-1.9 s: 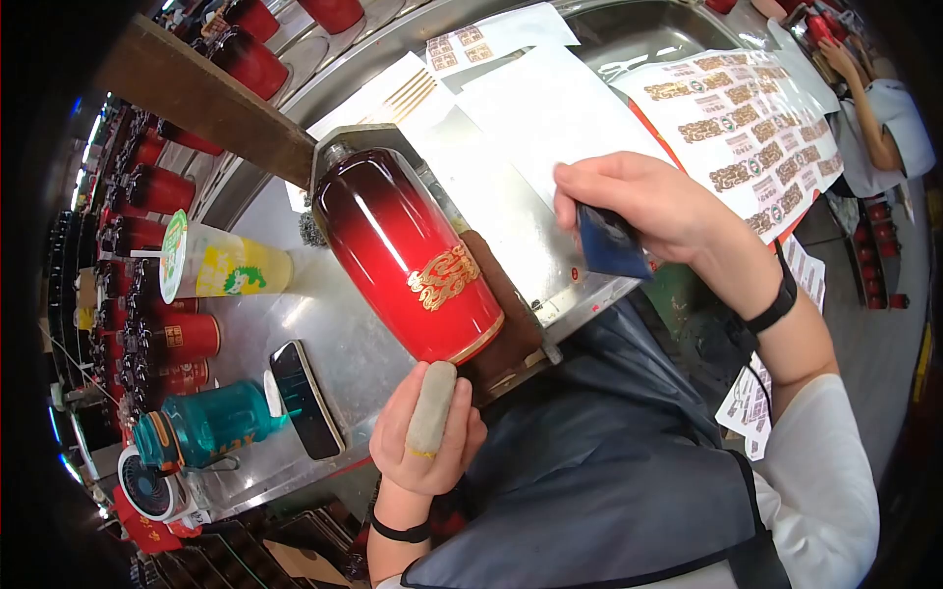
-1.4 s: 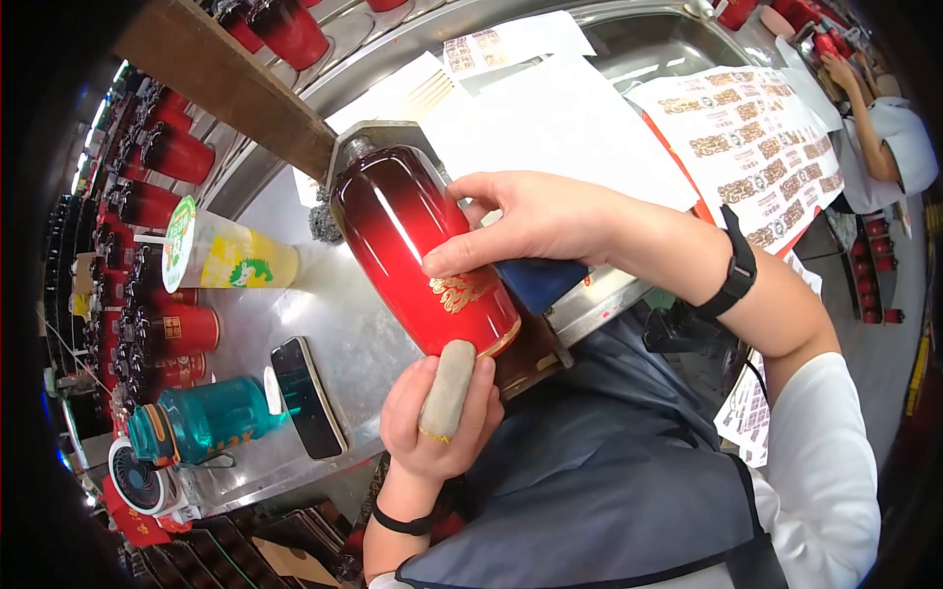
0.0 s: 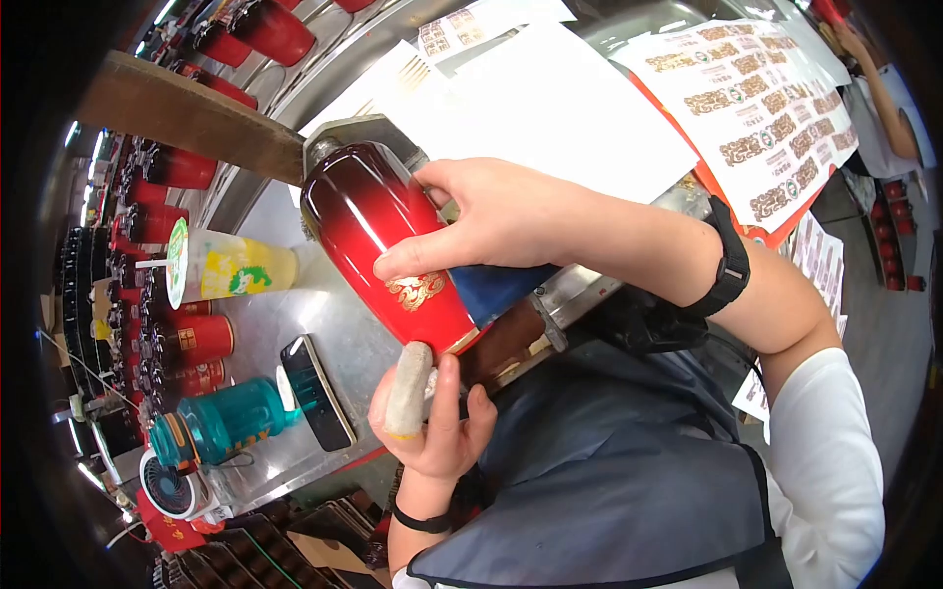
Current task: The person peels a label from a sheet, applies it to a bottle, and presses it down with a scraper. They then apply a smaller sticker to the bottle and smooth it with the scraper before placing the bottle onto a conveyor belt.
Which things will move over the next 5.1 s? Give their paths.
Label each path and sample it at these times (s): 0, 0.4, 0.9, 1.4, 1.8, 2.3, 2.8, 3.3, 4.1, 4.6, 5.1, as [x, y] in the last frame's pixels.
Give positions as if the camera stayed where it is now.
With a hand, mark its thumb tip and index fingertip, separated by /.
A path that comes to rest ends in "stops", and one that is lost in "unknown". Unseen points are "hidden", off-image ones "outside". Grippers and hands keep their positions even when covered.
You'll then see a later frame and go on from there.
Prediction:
blue scraper: [498, 287] [532, 248] [532, 305] [532, 312] [535, 316] [528, 326] [536, 321] [532, 324] [533, 322] [535, 316] [537, 311]
left hand: [474, 387]/[447, 354] [463, 391]/[451, 366] [477, 381]/[462, 353] [476, 381]/[464, 353] [479, 380]/[465, 355] [475, 374]/[462, 345] [481, 377]/[468, 351] [483, 375]/[473, 347] [485, 375]/[469, 345] [480, 380]/[452, 348] [477, 384]/[461, 360]
right hand: [393, 276]/[419, 224] [455, 207]/[452, 194] [540, 319]/[507, 274] [540, 331]/[510, 284] [542, 338]/[513, 291] [535, 338]/[506, 297] [541, 336]/[516, 288] [535, 343]/[506, 297] [535, 339]/[507, 290] unknown

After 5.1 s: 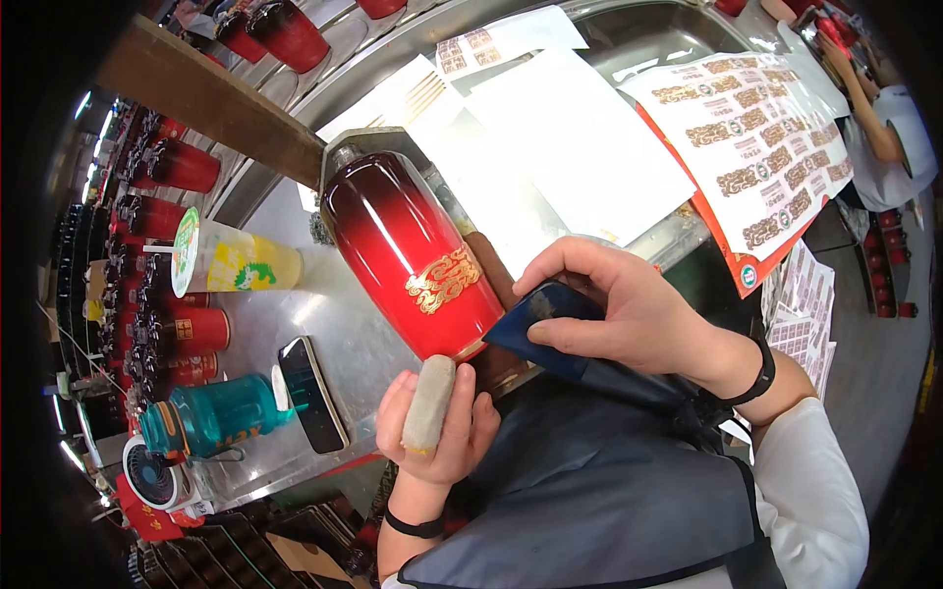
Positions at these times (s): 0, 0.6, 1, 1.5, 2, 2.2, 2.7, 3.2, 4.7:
blue scraper: [542, 322] [544, 320] [579, 273] [518, 258] [484, 206] [487, 217] [477, 203] [483, 211] [481, 225]
left hand: [478, 391]/[466, 367] [484, 384]/[502, 359] [470, 405]/[467, 377] [493, 397]/[491, 366] [464, 407]/[459, 381] [464, 404]/[463, 383] [456, 422]/[452, 403] stops
right hand: [541, 340]/[521, 292] [544, 332]/[526, 290] [561, 228]/[544, 229] [400, 257]/[412, 237] [389, 224]/[408, 222] [377, 243]/[401, 221] [379, 224]/[390, 226] [366, 229]/[395, 214] [361, 228]/[382, 213]

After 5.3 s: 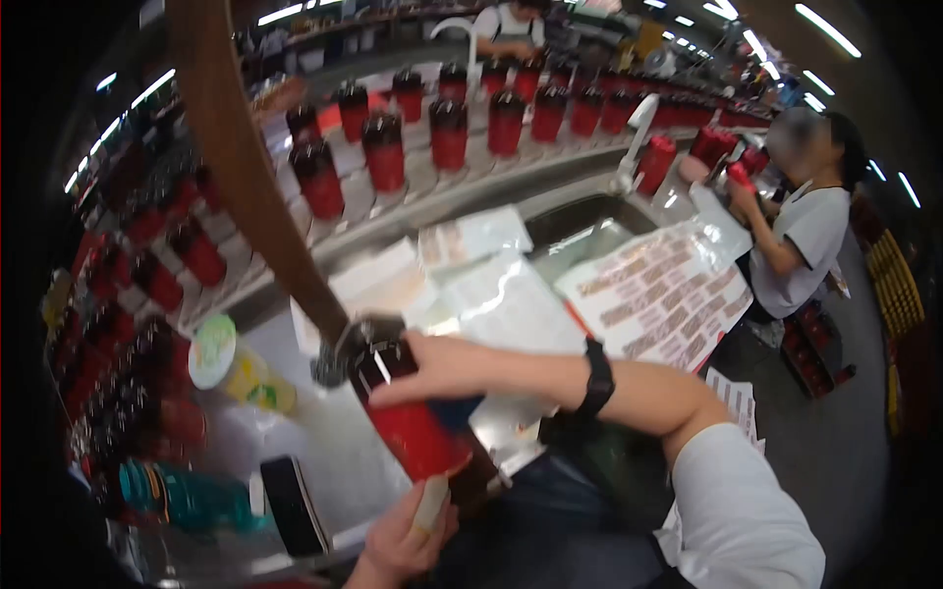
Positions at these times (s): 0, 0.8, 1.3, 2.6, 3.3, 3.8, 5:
red and black bottle: [408, 405] [420, 405] [423, 402] [424, 403] [420, 402] [422, 404] [433, 401]
blue scraper: [457, 411] [477, 376] [485, 391] [474, 376] [468, 403] [465, 402] [479, 397]
left hand: [446, 514]/[443, 502] [453, 505]/[457, 491] [444, 508]/[447, 490] [449, 506]/[456, 486] [446, 498]/[459, 485] [442, 505]/[456, 491] [448, 501]/[467, 485]
right hand: [383, 407]/[390, 370] [420, 381]/[418, 381] [410, 391]/[407, 379] [423, 377]/[407, 377] [403, 406]/[403, 376] [403, 409]/[417, 381] [424, 408]/[438, 377]

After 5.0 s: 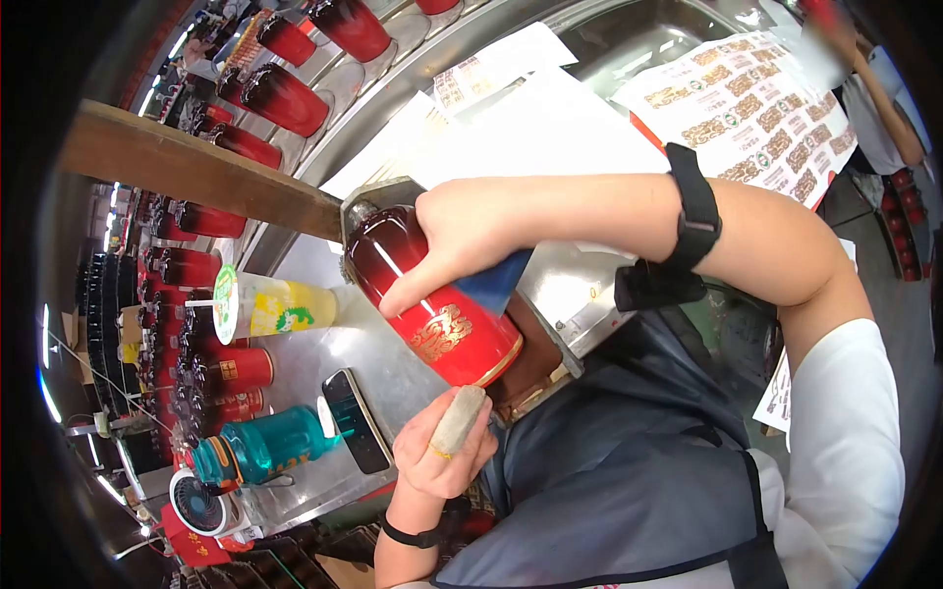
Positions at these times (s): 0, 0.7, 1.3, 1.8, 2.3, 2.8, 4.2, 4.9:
red and black bottle: [432, 297] [420, 285] [428, 303] [420, 305] [393, 315] [393, 324] [392, 315] [394, 312]
blue scraper: [495, 280] [568, 219] [512, 58] [490, 55] [430, 120] [436, 311] [457, 318] [457, 311]
small square gold sticker: hidden hidden hidden hidden [373, 125] [373, 298] [392, 297] [398, 292]
left hand: [470, 419]/[486, 401] [535, 358]/[539, 328] [497, 391]/[382, 319] [489, 389]/[375, 317] [478, 392]/[339, 315] [381, 335]/[340, 288] [364, 304]/[343, 270] [351, 302]/[342, 269]
right hand: [409, 316]/[445, 259] [451, 224]/[473, 190] [464, 57]/[473, 53] [456, 72]/[459, 64] [374, 125]/[373, 118] [384, 308]/[364, 264] [378, 295]/[392, 232] [381, 288]/[389, 231]

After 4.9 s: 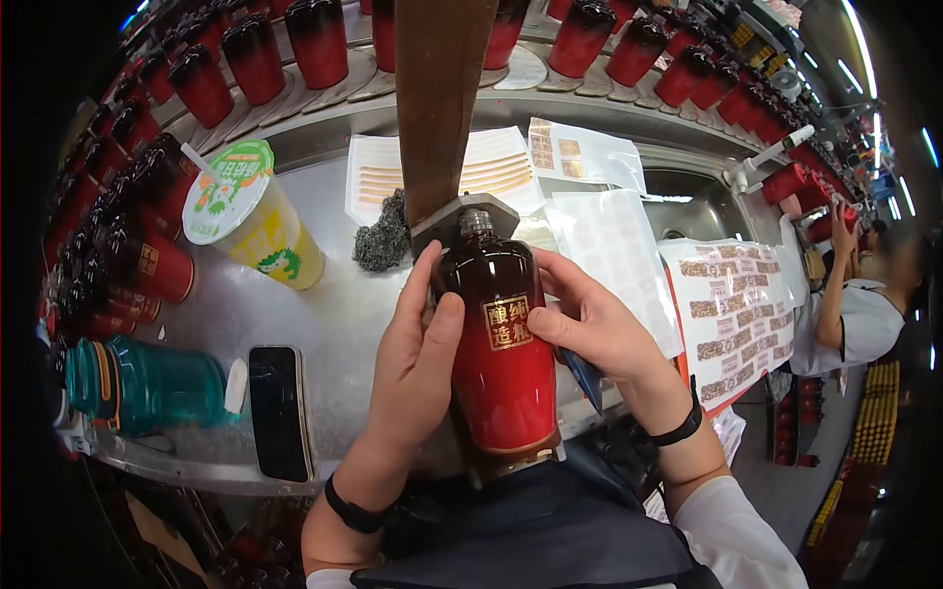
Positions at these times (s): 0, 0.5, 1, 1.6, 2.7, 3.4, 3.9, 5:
blue scraper: [584, 377] [590, 350] [560, 385] [557, 385] [551, 376] [565, 374] [567, 372] [558, 296]
left hand: [459, 304]/[433, 249] [485, 315]/[438, 245] [490, 319]/[438, 248] [488, 316]/[437, 247] [485, 310]/[435, 245] [487, 312]/[438, 248] [486, 316]/[439, 249] [511, 339]/[436, 245]
right hand: [520, 315]/[512, 250] [562, 279]/[530, 250] [553, 388]/[560, 338] [549, 388]/[561, 340] [541, 377]/[554, 333] [532, 310]/[533, 268] [518, 331]/[531, 270] [560, 297]/[539, 246]

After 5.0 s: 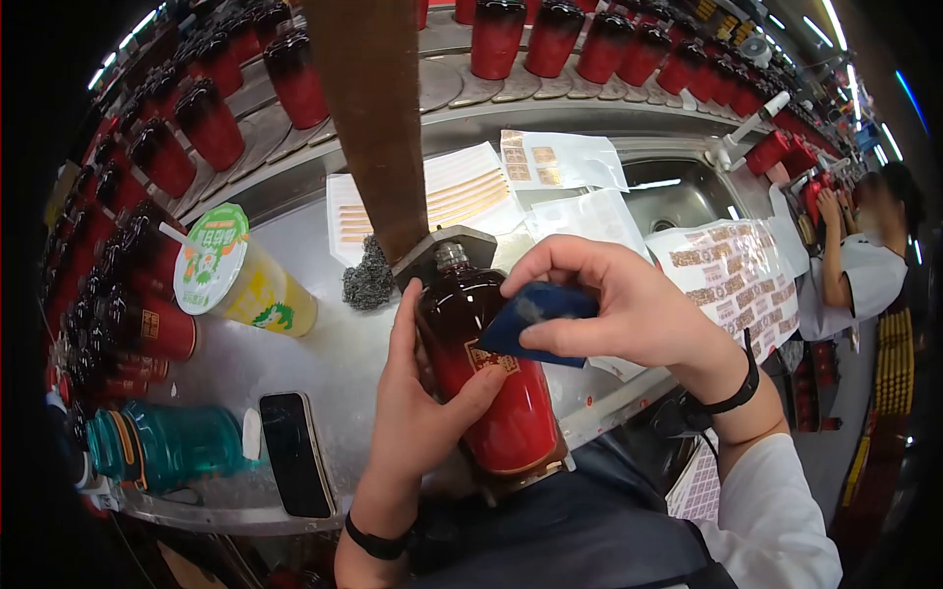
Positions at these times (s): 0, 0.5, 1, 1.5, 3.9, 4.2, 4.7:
red and black bottle: [486, 368] [507, 366] [509, 360] [555, 300] [163, 245] stops
blue scraper: [536, 324] [472, 391] hidden hidden [521, 39] [787, 154] [633, 378]
small square gold sticker: [492, 358] [485, 353] [486, 351] [514, 317] hidden hidden hidden
red and black bottle: hidden hidden hidden hidden [491, 38] [697, 128] [510, 393]
left hand: [499, 369]/[416, 283] [437, 351]/[406, 282] [396, 317]/[425, 288] [474, 241]/[490, 248] unknown
right hand: [538, 326]/[512, 276] [514, 413]/[482, 402] [529, 458]/[493, 444] [522, 382]/[488, 372] outside [700, 29]/[691, 27] [560, 337]/[531, 293]

